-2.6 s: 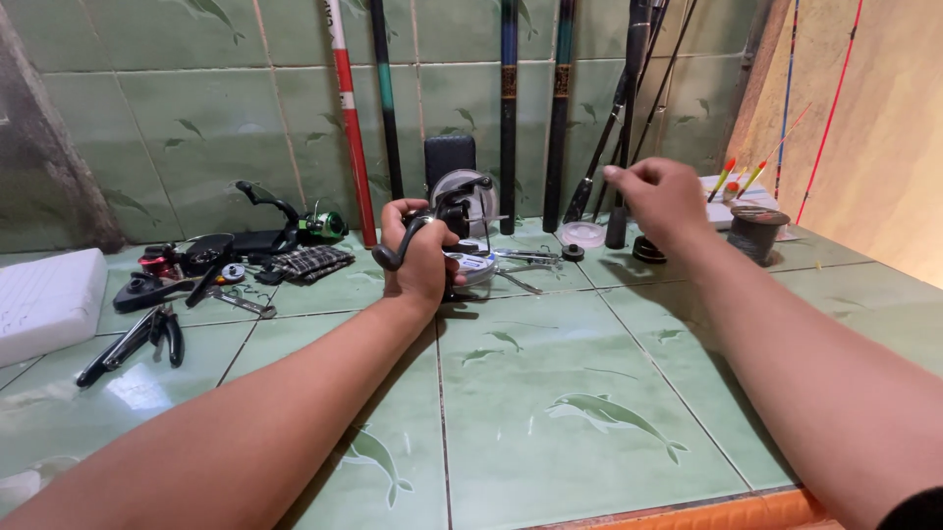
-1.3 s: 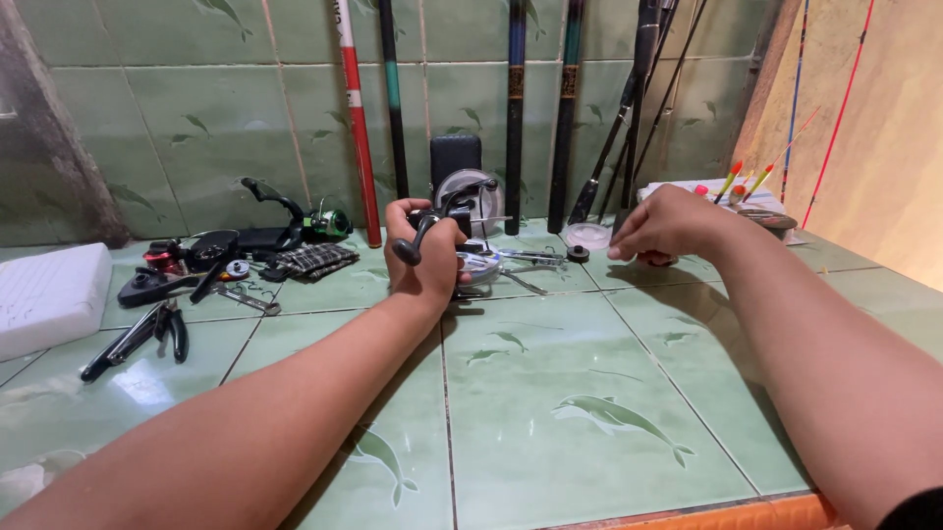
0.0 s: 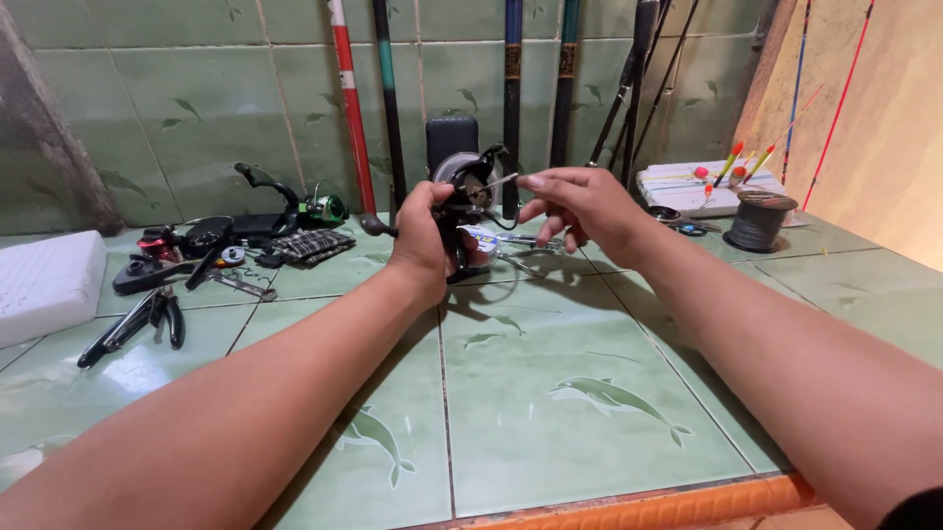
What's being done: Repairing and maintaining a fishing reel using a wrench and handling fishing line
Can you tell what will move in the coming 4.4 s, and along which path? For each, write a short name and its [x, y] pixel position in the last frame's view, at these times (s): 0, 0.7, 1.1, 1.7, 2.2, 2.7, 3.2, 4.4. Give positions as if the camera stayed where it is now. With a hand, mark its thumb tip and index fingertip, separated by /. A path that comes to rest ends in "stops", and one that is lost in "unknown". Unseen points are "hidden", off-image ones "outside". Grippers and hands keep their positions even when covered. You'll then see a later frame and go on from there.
black spinning reel: [457, 213] [494, 200] [483, 211] [432, 267] stops
left hand: [453, 186]/[457, 195] [484, 203]/[474, 179] [461, 220]/[462, 188] [407, 266]/[415, 243] [407, 184]/[411, 169] [618, 252]/[619, 246] [622, 254]/[626, 257] [617, 253]/[624, 260]
right hand: [530, 182]/[523, 187] [539, 192]/[536, 190] [528, 202]/[526, 201] [495, 278]/[491, 277] [596, 203]/[591, 196] [669, 258]/[670, 256] [653, 266]/[660, 264] [685, 204]/[683, 205]

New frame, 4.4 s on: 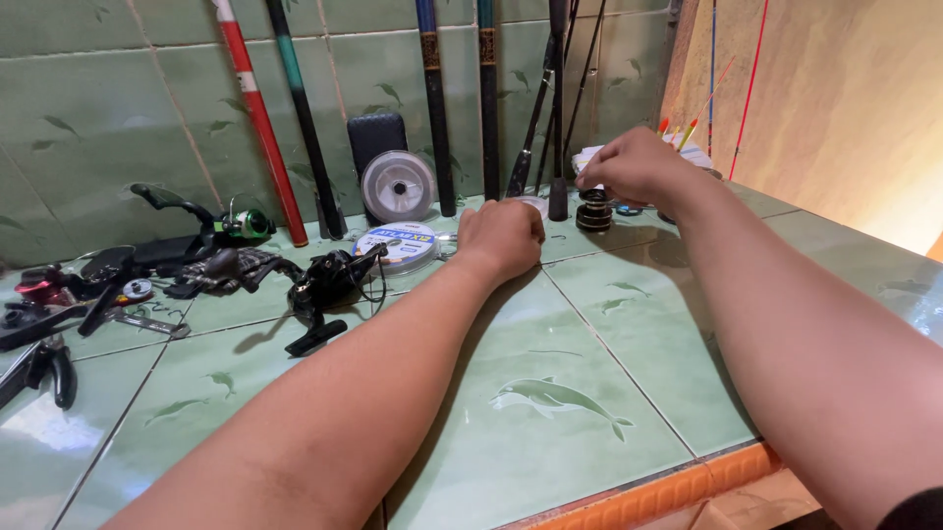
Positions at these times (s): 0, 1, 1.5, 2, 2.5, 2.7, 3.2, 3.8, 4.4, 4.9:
small black drag knob: [503, 231] [503, 231] [503, 231] [503, 231] [503, 231] [503, 231] [503, 231] [503, 231] [503, 231] [542, 200]
left hand: [529, 240]/[538, 246] [512, 242]/[517, 245] [519, 238]/[515, 239] [515, 201]/[518, 208] [555, 163]/[556, 176] [568, 154]/[567, 167] [579, 166]/[584, 173] [564, 194]/[584, 198] [507, 188]/[517, 183] [506, 238]/[504, 225]
right hand: [590, 183]/[588, 184] [538, 247]/[548, 251] [536, 224]/[545, 246] [533, 188]/[529, 191] [574, 169]/[569, 159] [586, 164]/[581, 152] [610, 163]/[610, 153] [602, 196]/[602, 190] [592, 167]/[588, 165] [553, 190]/[547, 184]

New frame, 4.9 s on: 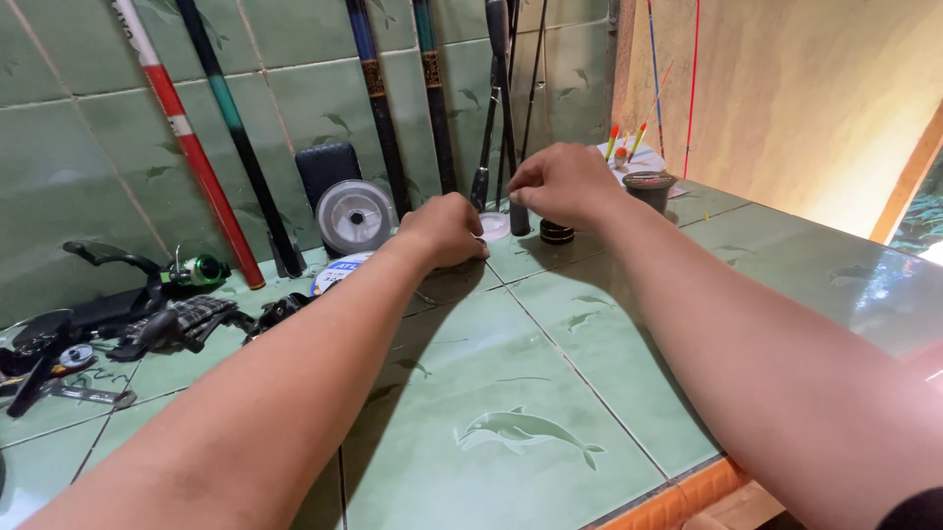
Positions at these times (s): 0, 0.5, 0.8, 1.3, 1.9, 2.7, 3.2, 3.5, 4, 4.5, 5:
black spinning reel: [280, 312] [280, 312] [280, 312] [280, 312] [280, 312] [280, 312] [280, 312] [280, 312] [261, 347] [268, 347] [268, 344]
small black drag knob: [519, 206] [552, 172] [558, 172] [556, 203] stops
left hand: [482, 253]/[479, 239] [542, 162]/[542, 172] [550, 161]/[545, 175] [555, 194]/[550, 193] [549, 199]/[549, 200] [487, 180]/[490, 179] [270, 250]/[278, 241] [238, 291]/[255, 280] [244, 293]/[261, 282] [270, 285]/[264, 296] [274, 309]/[284, 303]
right hand: [523, 199]/[517, 194] [570, 186]/[555, 164] [574, 184]/[568, 169] [570, 210]/[567, 199] [573, 206]/[568, 197] [560, 170]/[558, 169] [403, 270]/[392, 258] [332, 308]/[324, 297] [383, 235]/[378, 256] [407, 280]/[407, 275] [394, 286]/[391, 283]

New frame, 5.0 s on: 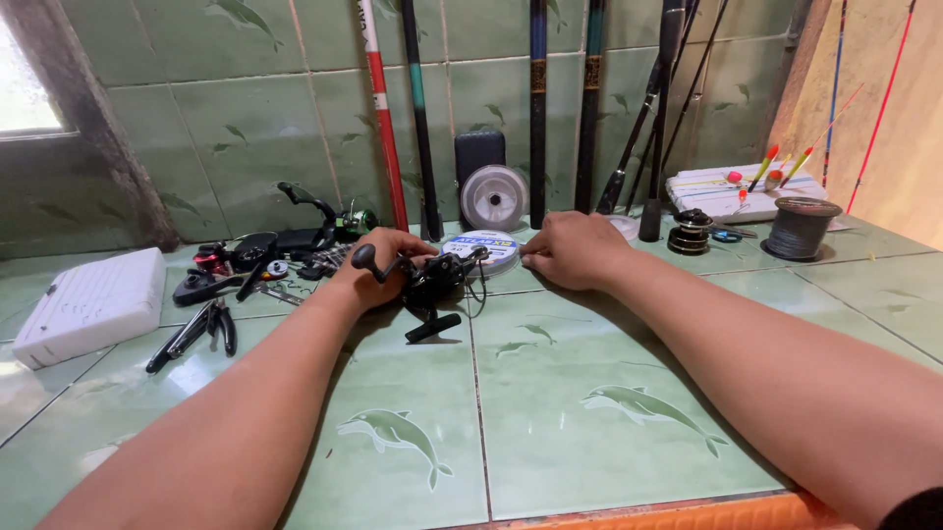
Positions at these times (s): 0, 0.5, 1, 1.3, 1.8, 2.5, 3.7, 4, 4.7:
black spinning reel: [433, 281] [430, 280] [430, 280] [430, 280] [430, 280] [430, 280] [430, 280] [430, 280] [449, 229]
small silver wrench: [283, 296] [283, 296] [283, 296] [283, 296] [283, 296] hidden [402, 151] [500, 196] [498, 216]
left hand: [429, 259]/[437, 256] [378, 246]/[383, 239] [345, 235]/[352, 229] [299, 242]/[302, 235] [267, 277]/[271, 271] [279, 293]/[283, 268] [373, 183]/[364, 146] [403, 269]/[418, 247] [435, 230]/[428, 223]
right hand: [532, 260]/[527, 257] [542, 233]/[541, 229] [578, 200]/[575, 194] [512, 194]/[505, 187] [318, 253]/[317, 251] [314, 286]/[324, 280] [418, 164]/[427, 175] [514, 224]/[503, 218] [504, 239]/[503, 243]

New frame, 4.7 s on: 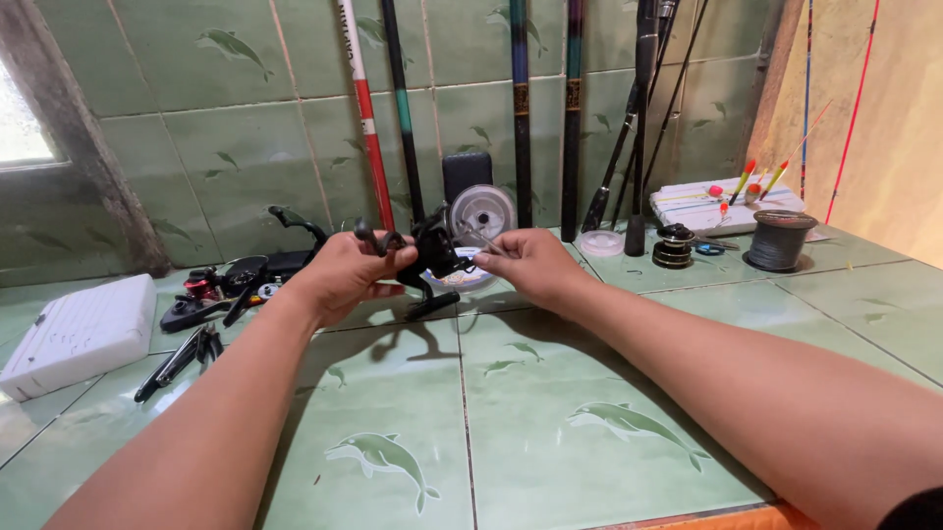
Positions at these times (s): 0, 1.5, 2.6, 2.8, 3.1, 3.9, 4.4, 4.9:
small silver wrench: [480, 238] [474, 234] [453, 260] [452, 263] [453, 263] [469, 250] [464, 240] [466, 249]
left hand: [416, 255]/[411, 247] [425, 217]/[419, 250] [422, 209]/[380, 240] [450, 200]/[430, 249] [417, 222]/[428, 251] [414, 173]/[428, 247] [422, 192]/[430, 235] [428, 179]/[438, 241]
right hand: [483, 261]/[483, 265] [457, 266]/[475, 276] [453, 280]/[461, 284] [453, 282]/[462, 283] [448, 279]/[463, 275] [477, 252]/[492, 269] [463, 249]/[498, 282] [451, 267]/[493, 284]

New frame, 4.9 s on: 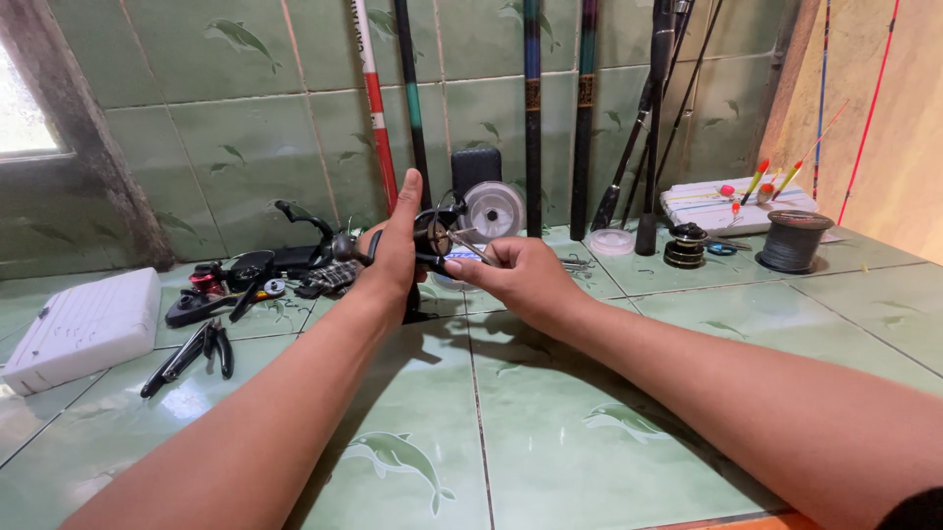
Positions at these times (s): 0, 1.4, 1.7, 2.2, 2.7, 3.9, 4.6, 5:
black spinning reel: [429, 244] [446, 263] [446, 259] [441, 254] [429, 244] [444, 256] [435, 252] [422, 245]
small silver wrench: [469, 247] [474, 259] [472, 254] [465, 253] [444, 270] [476, 234] [465, 245] [464, 246]
left hand: [429, 175]/[438, 239] [464, 213]/[448, 262] [462, 209]/[446, 257] [451, 204]/[434, 253] [411, 195]/[421, 230] [458, 202]/[446, 259] [441, 195]/[438, 247] [409, 201]/[413, 243]
right hand: [453, 266]/[496, 284] [483, 264]/[499, 277] [480, 258]/[495, 274] [472, 258]/[487, 273] [455, 260]/[446, 280] [501, 242]/[484, 228] [487, 263]/[471, 245] [488, 257]/[470, 251]

